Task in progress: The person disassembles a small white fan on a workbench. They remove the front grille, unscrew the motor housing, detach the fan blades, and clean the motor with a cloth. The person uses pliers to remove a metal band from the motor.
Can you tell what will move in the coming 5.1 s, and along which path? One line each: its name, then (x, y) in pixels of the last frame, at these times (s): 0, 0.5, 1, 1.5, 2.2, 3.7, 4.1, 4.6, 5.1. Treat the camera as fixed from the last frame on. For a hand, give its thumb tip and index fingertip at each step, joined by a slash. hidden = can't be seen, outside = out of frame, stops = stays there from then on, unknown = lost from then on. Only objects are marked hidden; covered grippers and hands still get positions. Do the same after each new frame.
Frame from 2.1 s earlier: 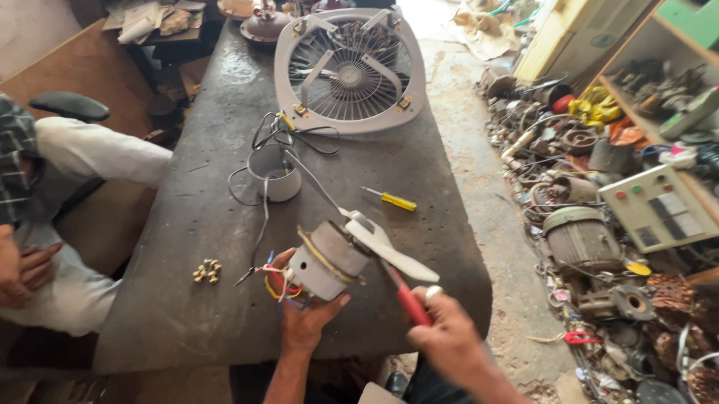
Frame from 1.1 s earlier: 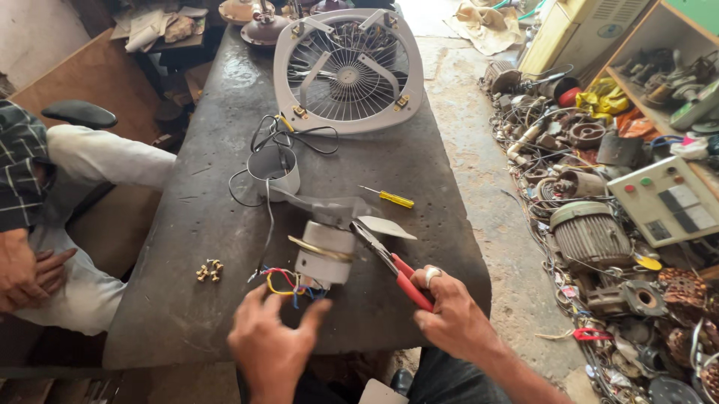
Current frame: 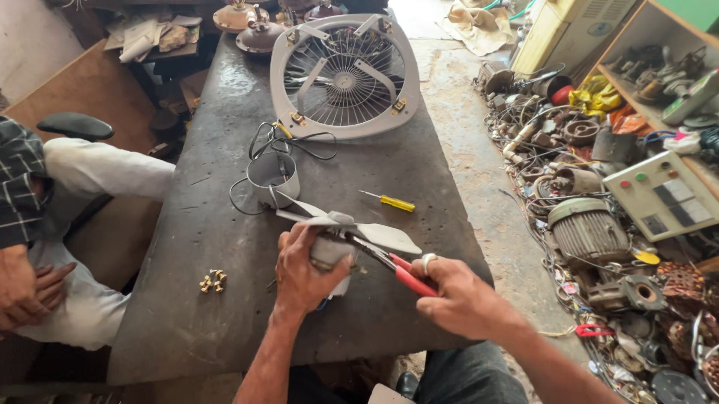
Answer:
white cylindrical fan motor: (331, 256) (333, 260) (337, 261) (336, 258) (337, 254) (333, 241) (324, 228) stops
white three-blade fan propeller: (343, 223) (337, 214) (340, 213) (332, 209) (367, 132) (252, 87) (252, 87) (257, 65) (346, 42)
red-handled pliers: (395, 265) (402, 272) (415, 242) stops
small round black cap: hidden hidden (353, 226) (353, 226) (353, 226) (286, 155) (283, 173) stops
left hand: (350, 260)/(333, 225) (347, 262)/(323, 216) (350, 262)/(325, 218) (348, 262)/(326, 222) (345, 256)/(329, 225) (343, 246)/(325, 218) (334, 235)/(318, 207) (335, 243)/(320, 214) (337, 239)/(321, 213)
right hand: (426, 301)/(409, 273) (428, 314)/(418, 287) (391, 236)/(395, 198) (355, 221)/(346, 207) (372, 142)/(354, 118) (299, 147)/(285, 136) (255, 107)/(253, 98) (267, 67)/(261, 57) (343, 58)/(339, 48)

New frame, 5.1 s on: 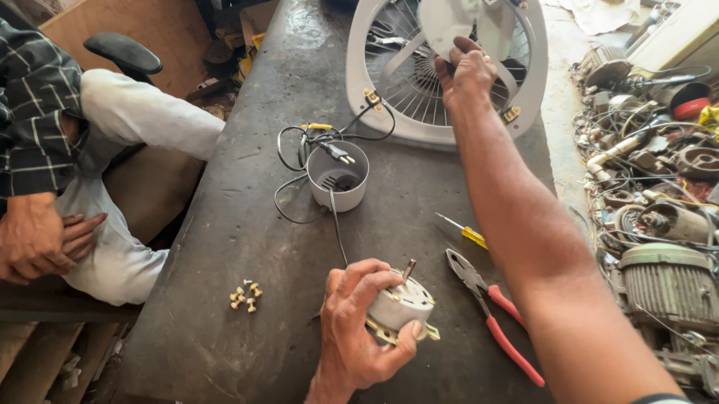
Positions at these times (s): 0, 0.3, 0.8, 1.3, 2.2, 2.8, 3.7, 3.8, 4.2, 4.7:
white cylindrical fan motor: (399, 309) (399, 312) (399, 317) (392, 312) (394, 305) (391, 300) (386, 300) (385, 300) (394, 299) (401, 316)
white three-blade fan propeller: (469, 17) (467, 35) (452, 32) stops
small round black cap: (346, 182) (346, 182) hidden hidden hidden hidden (269, 239) (263, 249) (267, 260) (267, 260)
left hand: (409, 324)/(395, 281) (411, 327)/(397, 283) (415, 326)/(396, 283) (408, 321)/(390, 279) (409, 308)/(391, 272) (405, 302)/(389, 268) (407, 299)/(388, 258) (407, 297)/(387, 258) (409, 303)/(390, 264) (399, 324)/(378, 256)
right hand: (459, 41)/(457, 25) (479, 53)/(488, 46) (326, 209)/(335, 183) (319, 223)/(346, 186) (321, 214)/(342, 172) (316, 208)/(345, 180) (285, 247)/(269, 237) (289, 251)/(267, 244) (367, 233)/(357, 213) (484, 352)/(505, 322)

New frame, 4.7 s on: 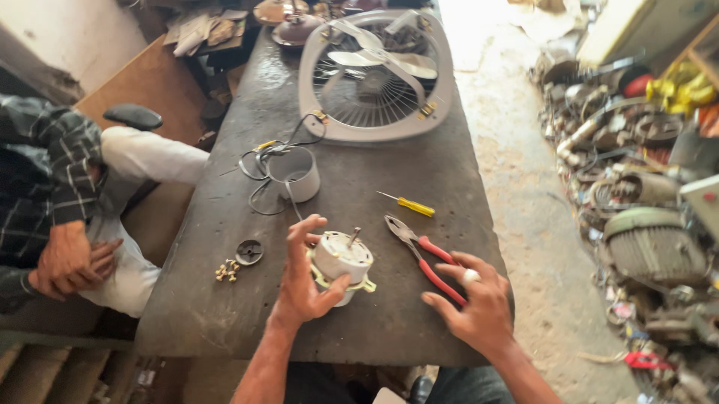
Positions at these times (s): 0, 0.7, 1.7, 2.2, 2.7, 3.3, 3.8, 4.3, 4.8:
white cylindrical fan motor: (340, 265) (345, 261) (345, 261) (336, 245) (332, 243) (331, 265) (336, 278) (336, 289) (338, 275)
dark cleaning cloth: hidden hidden hidden hidden (471, 73) (353, 214) (361, 247) (338, 232) (377, 263)
left hand: (343, 275)/(313, 216) (344, 264)/(323, 192) (355, 286)/(315, 251) (330, 260)/(292, 232) (328, 259)/(287, 230) (349, 288)/(304, 245) (349, 303)/(319, 258) (344, 304)/(316, 264) (346, 302)/(317, 253)
right hand: (428, 298)/(442, 269) (429, 289)/(440, 270) (481, 189)/(485, 184) (432, 76)/(444, 57) (490, 70)/(492, 64) (360, 251)/(342, 244) (364, 296)/(349, 279) (343, 256)/(335, 243) (372, 317)/(364, 308)

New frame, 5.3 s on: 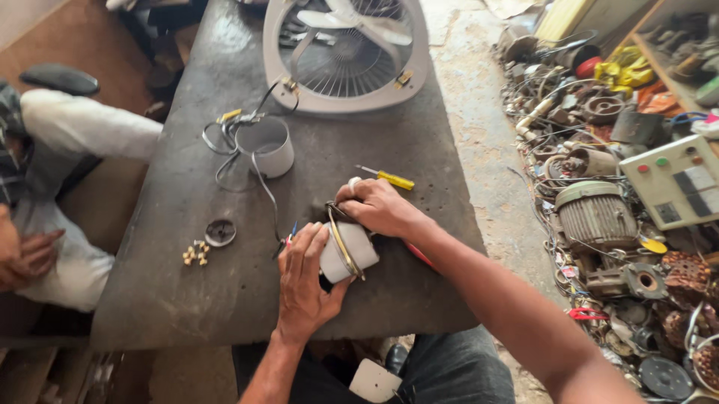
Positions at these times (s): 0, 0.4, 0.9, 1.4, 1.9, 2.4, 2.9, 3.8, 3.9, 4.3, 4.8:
white cylindrical fan motor: (345, 250) (332, 242) (333, 243) (338, 248) (333, 252) (338, 251) (339, 254) (344, 259) (343, 260) (346, 257) (347, 256)
dark cleaning cloth: (351, 213) (381, 231) (363, 289) (393, 256) (380, 231) (389, 223) (380, 237) (396, 245) (375, 248) (400, 230) (399, 251)
left hand: (354, 274)/(323, 228) (346, 268)/(299, 226) (340, 271)/(310, 228) (346, 275)/(315, 234) (342, 277)/(315, 243) (346, 277)/(317, 246) (345, 277)/(321, 244) (353, 279)/(320, 252) (353, 279)/(320, 253) (356, 279)/(323, 250) (351, 276)/(324, 249)
right hand: (345, 208)/(340, 206) (361, 198)/(356, 214) (376, 240)/(364, 231) (417, 258)/(390, 240) (370, 268)/(369, 233) (381, 260)/(366, 233) (375, 243)/(371, 230) (399, 230)/(388, 203) (383, 250)/(360, 225) (398, 233)/(397, 212) (400, 255)/(386, 244)

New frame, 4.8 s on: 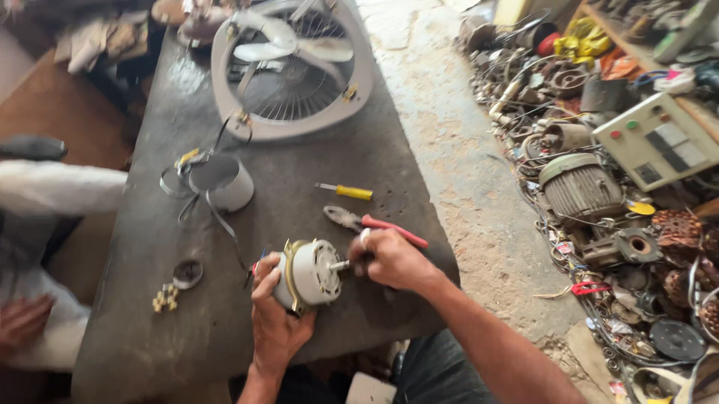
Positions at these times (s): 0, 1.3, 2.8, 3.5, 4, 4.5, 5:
white cylindrical fan motor: (308, 275) (311, 274) (282, 277) (295, 288) (293, 292) (293, 293) (280, 286)
dark cleaning cloth: (365, 260) (349, 285) (256, 297) (356, 291) (342, 312) (335, 307) (382, 271)
left hand: (318, 293)/(280, 272) (320, 291)/(283, 258) (297, 300)/(247, 266) (311, 311)/(265, 275) (309, 312)/(265, 278) (304, 310)/(262, 281) (302, 307)/(246, 272)
right hand: (367, 264)/(352, 256) (346, 252)/(340, 248) (286, 317)/(265, 294) (372, 311)/(347, 291) (330, 330)/(311, 310) (324, 342)/(297, 316) (398, 283)/(382, 261)

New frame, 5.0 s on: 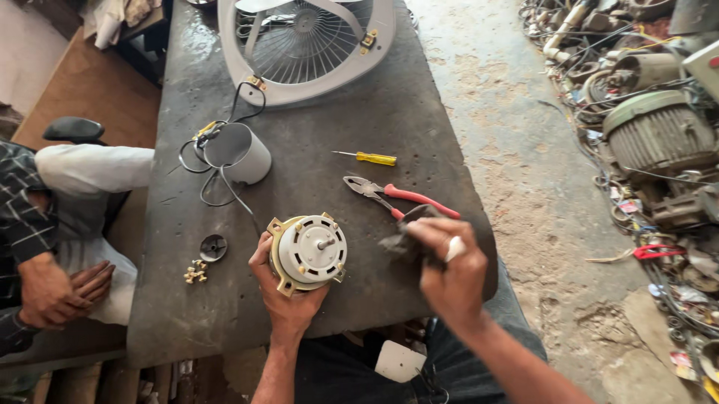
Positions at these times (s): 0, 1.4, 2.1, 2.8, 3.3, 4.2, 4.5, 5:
white cylindrical fan motor: (309, 251) (313, 263) (312, 260) (320, 239) (313, 242) (306, 244) (308, 240) (321, 240)
dark cleaning cloth: (413, 236) (322, 225) (378, 285) (443, 131) (348, 242) (392, 288) (314, 215) (327, 213)
left hand: (332, 272)/(274, 239) (340, 277)/(287, 241) (330, 272)/(288, 240) (328, 263)/(306, 214) (327, 262)/(300, 211) (394, 315)/(372, 309) (354, 277)/(322, 259) (353, 285)/(332, 264)
right hand: (431, 248)/(413, 225) (337, 255)/(306, 238) (376, 221)/(358, 224) (495, 144)/(490, 105) (361, 272)/(335, 249) (411, 278)/(405, 257) (286, 231)/(290, 218) (345, 220)/(336, 218)

